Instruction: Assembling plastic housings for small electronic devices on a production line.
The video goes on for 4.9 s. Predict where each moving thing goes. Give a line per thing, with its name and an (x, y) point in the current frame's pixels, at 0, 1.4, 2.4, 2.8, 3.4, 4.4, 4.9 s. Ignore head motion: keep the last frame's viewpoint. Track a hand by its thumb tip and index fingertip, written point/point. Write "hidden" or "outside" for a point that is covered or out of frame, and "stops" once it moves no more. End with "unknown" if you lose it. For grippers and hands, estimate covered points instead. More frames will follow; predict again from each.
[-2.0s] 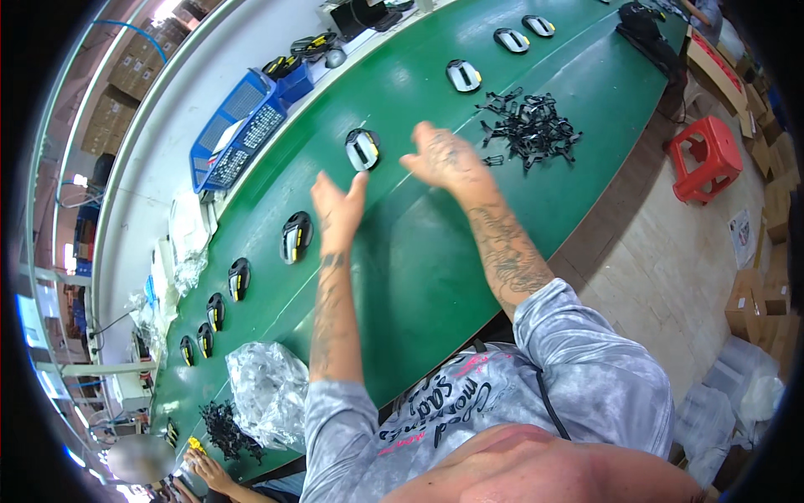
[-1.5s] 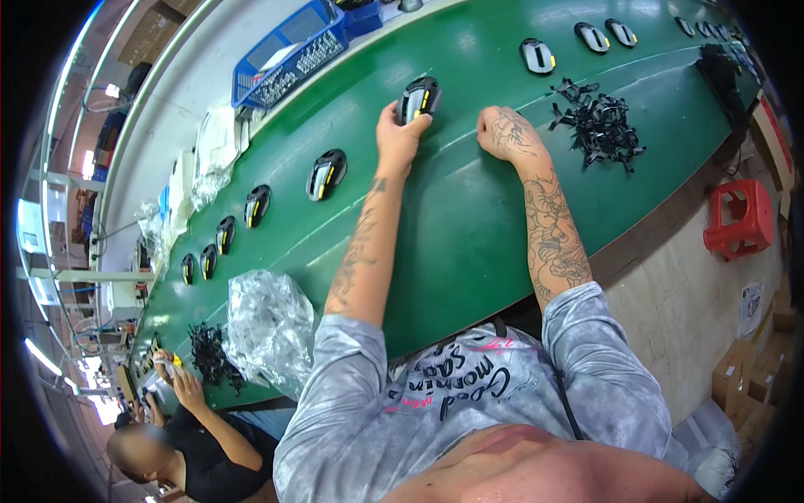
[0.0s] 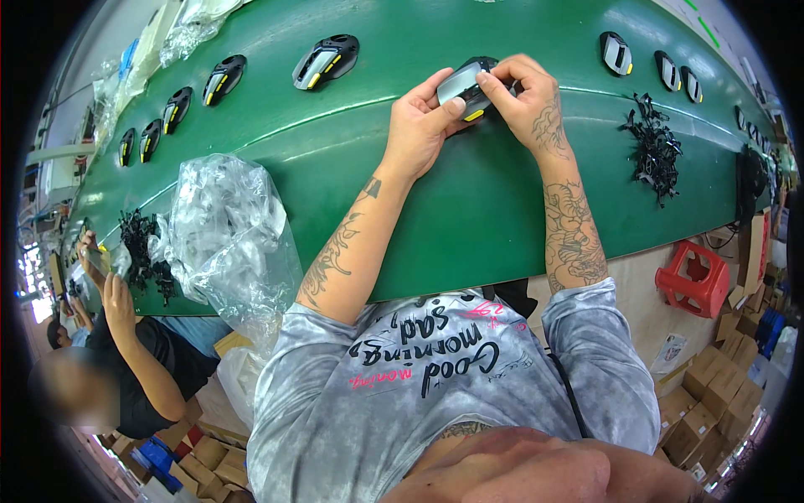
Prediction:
black and silver mouse shell: (470, 89) (474, 90) (423, 99) (394, 78) (349, 50) stops
black and silver mouse shell: (616, 53) (616, 53) (616, 53) (548, 31) (408, 34) (468, 79) (465, 90)
left hand: (458, 102)/(453, 71) (451, 95)/(453, 74) (437, 124)/(402, 88) (610, 79)/(578, 26) (460, 59)/(467, 29) (423, 104)/(416, 58) (431, 112)/(432, 68)
right hand: (482, 77)/(494, 77) (466, 85)/(487, 52) (519, 45)/(518, 50) (522, 46)/(522, 38) (504, 61)/(511, 69) (597, 78)/(598, 80) (463, 96)/(465, 94)

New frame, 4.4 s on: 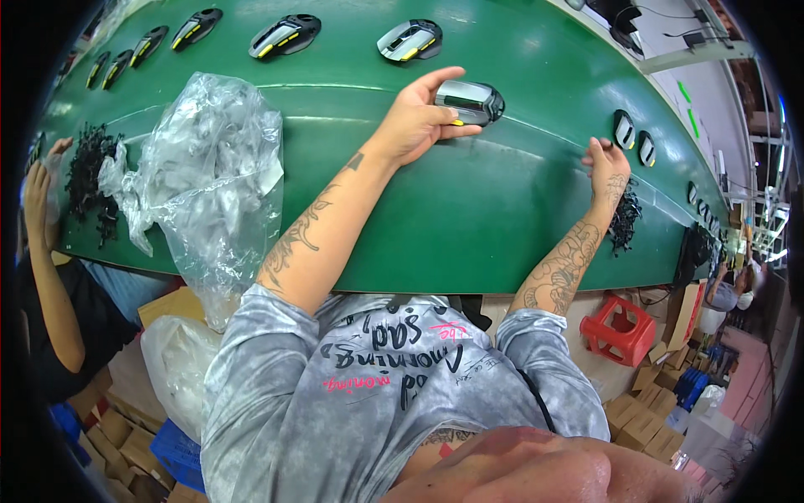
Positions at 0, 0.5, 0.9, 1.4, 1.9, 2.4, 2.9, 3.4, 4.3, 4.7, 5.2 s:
black and silver mouse shell: (470, 103) (469, 112) (465, 122) (468, 119) (468, 116) (467, 119) (461, 112) (450, 115) (437, 110) (413, 125) (406, 26)
black Y-shaped plastic trim: hidden (513, 121) (510, 113) (487, 117) (489, 114) (491, 115) (488, 108) (482, 112) (480, 107) hidden hidden
left hand: (454, 112)/(458, 70) (459, 121)/(470, 84) (462, 131)/(470, 97) (460, 137)/(475, 93) (471, 121)/(473, 89) (470, 125)/(477, 95) (462, 113)/(467, 91) (462, 118)/(469, 97) (466, 127)/(453, 81) (467, 165)/(466, 115) (469, 81)/(490, 31)
right hand: (590, 137)/(589, 139) (497, 118)/(496, 116) (504, 110)/(508, 114) (483, 121)/(490, 100) (476, 118)/(493, 99) (473, 122)/(493, 87) (473, 113)/(489, 86) (485, 112)/(495, 86) (485, 112)/(496, 90) (507, 98)/(503, 93) (564, 99)/(555, 100)

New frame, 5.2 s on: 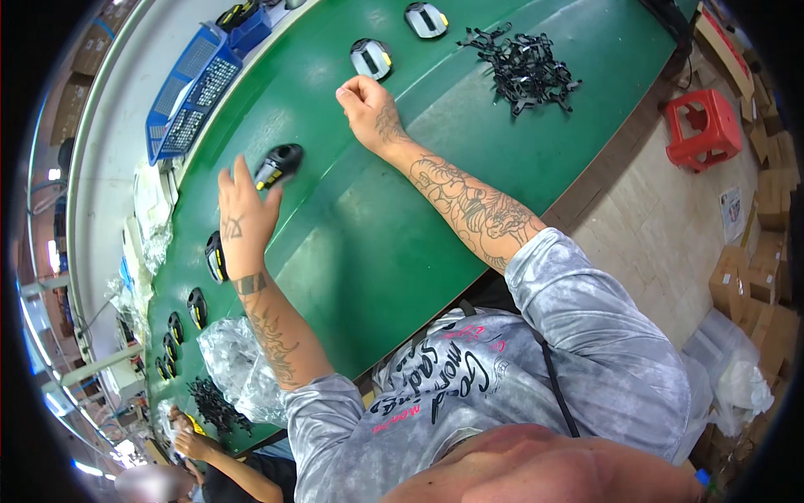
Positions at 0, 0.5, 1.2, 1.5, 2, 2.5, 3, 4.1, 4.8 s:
black and silver mouse shell: (371, 58) (362, 63) (357, 180) (335, 175) (334, 159) (342, 156) (345, 152) (346, 150) (377, 177)
black Y-shaped plastic trim: hidden hidden (421, 24) (345, 79) (325, 131) (328, 160) (327, 162) (311, 171) hidden
left hand: (282, 187)/(247, 153) (393, 79)/(369, 50) (361, 213)/(328, 168) (337, 212)/(312, 164) (319, 189)/(302, 161) (324, 190)/(306, 160) (322, 188)/(309, 159) (316, 195)/(303, 166) (369, 208)/(344, 189)
right hand: (343, 89)/(346, 95) (419, 44)/(453, 28) (399, 37)/(399, 32) (346, 107)/(369, 99) (325, 134)/(354, 135) (323, 162)/(339, 154) (322, 163)/(340, 153) (311, 169)/(310, 136) (339, 102)/(347, 100)

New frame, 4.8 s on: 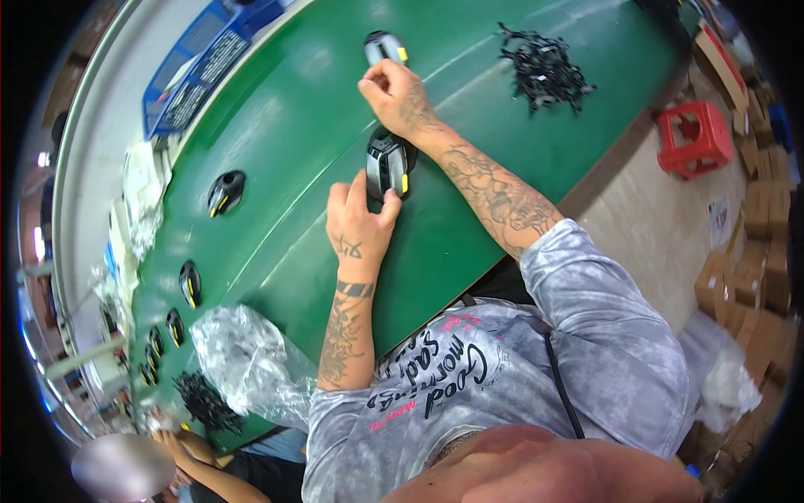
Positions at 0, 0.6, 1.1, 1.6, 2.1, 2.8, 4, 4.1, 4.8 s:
black and silver mouse shell: (388, 165) (293, 117) stops
black and silver mouse shell: (386, 52) (386, 52) (372, 58) (381, 169) (343, 185) (338, 193) (324, 173) stops
black Y-shaped plastic trim: hidden hidden hidden (468, 42) (431, 23) (315, 192) (347, 127) (354, 123) (339, 152)
left hand: (388, 192)/(364, 170) (354, 133)/(314, 112) (406, 76)/(386, 61) (376, 195)/(375, 166) (375, 199)/(316, 165) (340, 184)/(327, 161) (336, 187)/(312, 160) (332, 189)/(311, 161) (328, 186)/(316, 161)
right hand: (364, 83)/(371, 81) (427, 39)/(433, 34) (474, 52)/(492, 46) (477, 48)/(471, 40) (437, 36)/(450, 22) (325, 214)/(323, 188) (338, 136)/(344, 116) (340, 135)/(341, 109) (331, 177)/(344, 151)

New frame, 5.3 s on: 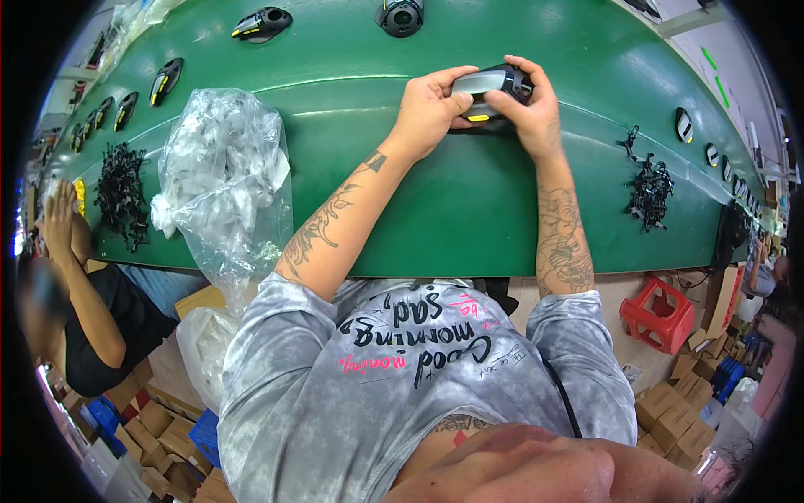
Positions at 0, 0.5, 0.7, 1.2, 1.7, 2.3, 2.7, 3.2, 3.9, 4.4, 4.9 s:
black and silver mouse shell: (490, 94) (509, 108) (506, 112) outside stops
black Y-shaped plastic trim: (507, 86) (518, 102) (513, 102) hidden hidden hidden hidden hidden hidden hidden hidden
small clear plastic bag: hidden hidden hidden hidden hidden hidden hidden hidden hidden (249, 119) (504, 139)
large clear bag of packets: (225, 180) (225, 180) (225, 180) (225, 180) (225, 180) (225, 180) (247, 176) (235, 153) (236, 170) (240, 163) (240, 163)
left hand: (471, 93)/(477, 71) (494, 140)/(490, 84) (490, 137)/(492, 84) (460, 60)/(434, 32) (387, 211)/(400, 194) (281, 219)/(269, 228) (350, 210)/(340, 179) (272, 181)/(267, 153) (239, 165)/(225, 160) (263, 122)/(251, 157) (479, 130)/(433, 136)
right hand: (494, 94)/(511, 62) (514, 93)/(518, 80) (511, 90)/(516, 84) (571, 67)/(562, 71) (567, 68)/(564, 74) (548, 87)/(544, 86) (460, 238)/(466, 212) outside unknown

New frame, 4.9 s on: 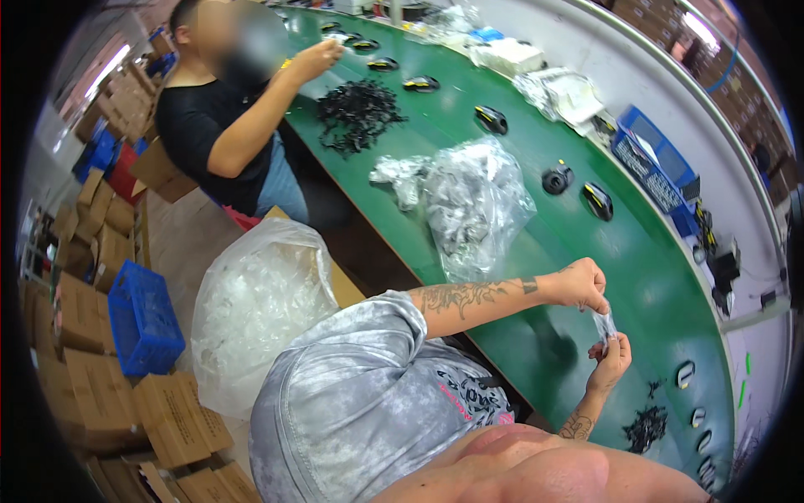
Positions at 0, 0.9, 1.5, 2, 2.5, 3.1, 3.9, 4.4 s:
small clear plastic bag: (604, 324) (598, 336) (609, 345) (646, 403) (666, 411) (657, 419) (613, 322) (608, 344)
left hand: (601, 309)/(581, 295) (610, 295)/(610, 296) (609, 300)/(612, 299) (611, 300)/(613, 305) (610, 302)/(612, 306) (610, 303)/(612, 306) (615, 302)/(616, 314) (608, 315)/(620, 311)
right hand: (610, 333)/(603, 335) (650, 374)/(638, 378) (629, 359)/(618, 364) (665, 404)/(671, 408) (683, 411)/(690, 419) (678, 421)/(685, 428) (595, 309)/(604, 295) (497, 246)/(502, 240)

